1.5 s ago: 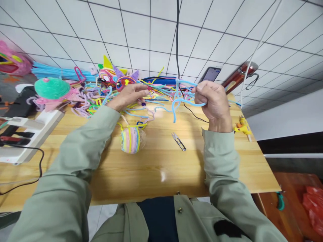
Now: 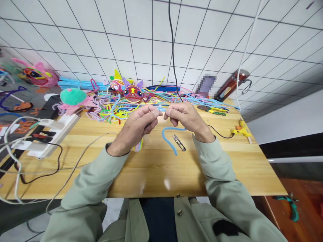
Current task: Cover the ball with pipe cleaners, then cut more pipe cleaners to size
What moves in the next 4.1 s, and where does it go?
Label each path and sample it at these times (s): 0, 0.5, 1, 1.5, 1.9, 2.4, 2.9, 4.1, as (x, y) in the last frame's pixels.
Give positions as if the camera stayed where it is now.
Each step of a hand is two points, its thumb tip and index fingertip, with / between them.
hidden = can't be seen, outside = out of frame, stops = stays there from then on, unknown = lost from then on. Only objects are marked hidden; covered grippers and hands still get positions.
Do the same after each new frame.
light blue pipe cleaner: (163, 110) (185, 105) (170, 112) (175, 109) (172, 112) (168, 124) (165, 125) (169, 122)
left hand: (161, 111)/(159, 118) (137, 91)/(131, 100) (153, 107)/(156, 112) (177, 92)/(173, 98) (174, 116)/(169, 118) (172, 110)/(170, 114) (169, 108)/(166, 117) (170, 107)/(170, 108)
right hand: (165, 112)/(165, 121) (177, 102)/(175, 117) (171, 102)/(170, 113) (174, 98)/(175, 108) (177, 93)/(175, 102) (173, 95)/(171, 105) (175, 93)/(173, 105) (177, 92)/(169, 99)

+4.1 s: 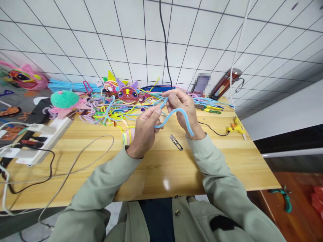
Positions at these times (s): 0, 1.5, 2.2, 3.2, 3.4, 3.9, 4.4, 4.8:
light blue pipe cleaner: (164, 122) (169, 124) (162, 130) (171, 120) (170, 118) (171, 119) (170, 116) (172, 114)
left hand: (164, 107)/(165, 108) (169, 112)/(169, 111) (169, 113)/(170, 118) (177, 122)/(179, 122) (175, 119)/(174, 130) (177, 121)/(171, 136) (176, 119)/(176, 129) (178, 126)/(180, 123)
right hand: (171, 92)/(164, 99) (171, 94)/(172, 97) (172, 93)/(164, 103) (175, 89)/(169, 103) (172, 91)/(168, 106) (176, 87)/(168, 100) (172, 94)/(164, 105) (174, 87)/(168, 104)

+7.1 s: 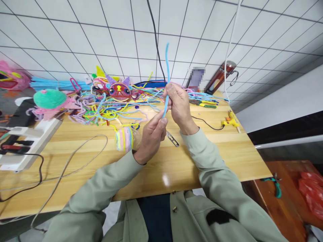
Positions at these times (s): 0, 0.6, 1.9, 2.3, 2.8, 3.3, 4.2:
light blue pipe cleaner: (167, 101) (170, 98) (165, 111) (165, 109) (168, 109) (169, 109) (173, 107)
left hand: (169, 117)/(169, 108) (169, 117)/(174, 121) (167, 115)/(170, 118) (166, 115)/(169, 116) (167, 117)/(172, 119) (166, 118)/(170, 122) (169, 119)/(170, 124)
right hand: (169, 80)/(164, 95) (169, 72)/(162, 87) (167, 75)/(169, 93) (163, 78)/(165, 96) (168, 73)/(169, 90) (181, 68)/(177, 84) (179, 72)/(173, 90)

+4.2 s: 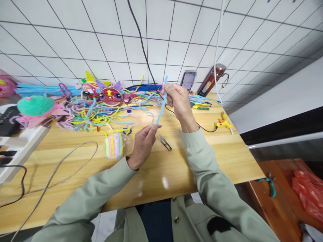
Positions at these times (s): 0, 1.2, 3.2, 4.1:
light blue pipe cleaner: (161, 111) (171, 118) (174, 126) (172, 127)
left hand: (157, 124)/(161, 128) (160, 132)/(164, 132) (169, 152)/(168, 151) (166, 153)/(168, 154)
right hand: (164, 77)/(162, 94) (192, 78)/(185, 98) (183, 90)/(185, 102) (181, 96)/(181, 103)

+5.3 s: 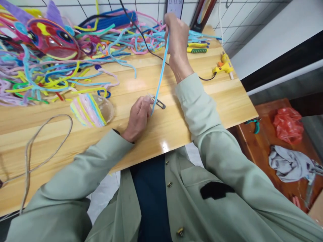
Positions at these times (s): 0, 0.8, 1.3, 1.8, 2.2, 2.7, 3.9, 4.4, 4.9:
light blue pipe cleaner: (161, 75) (161, 71) (161, 73) (162, 77) (159, 78) (160, 81) (166, 77) (155, 89) (163, 84)
left hand: (149, 93)/(151, 105) (161, 102)/(147, 121) (161, 106)/(148, 122) (162, 112)/(152, 125) (158, 106)/(146, 122) (163, 113)/(155, 127) (160, 110)/(148, 124) (162, 113)/(148, 125) (156, 108)/(148, 124)

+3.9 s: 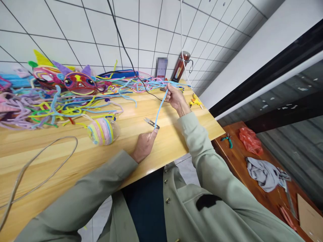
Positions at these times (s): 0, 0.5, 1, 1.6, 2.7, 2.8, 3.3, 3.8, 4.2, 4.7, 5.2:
light blue pipe cleaner: (160, 108) (153, 115) (158, 112) (162, 109) (159, 84) (158, 82) hidden hidden hidden hidden hidden
pale lilac pipe cleaner: (119, 107) (119, 107) (119, 107) (119, 107) (119, 107) (119, 107) (116, 108) (102, 93) (108, 93) (105, 95) (115, 81)
left hand: (158, 128)/(148, 141) (159, 131)/(148, 142) (154, 128)/(148, 141) (158, 131)/(148, 142) (160, 132)/(152, 143) (160, 132)/(152, 143) (166, 137)/(155, 149) (77, 81)/(77, 106) (105, 93)/(108, 94) (93, 87)/(95, 88) (90, 93)/(88, 103)
right hand: (164, 79)/(166, 90) (153, 100)/(155, 108) (157, 96)/(159, 106) (161, 99)/(163, 102) unknown

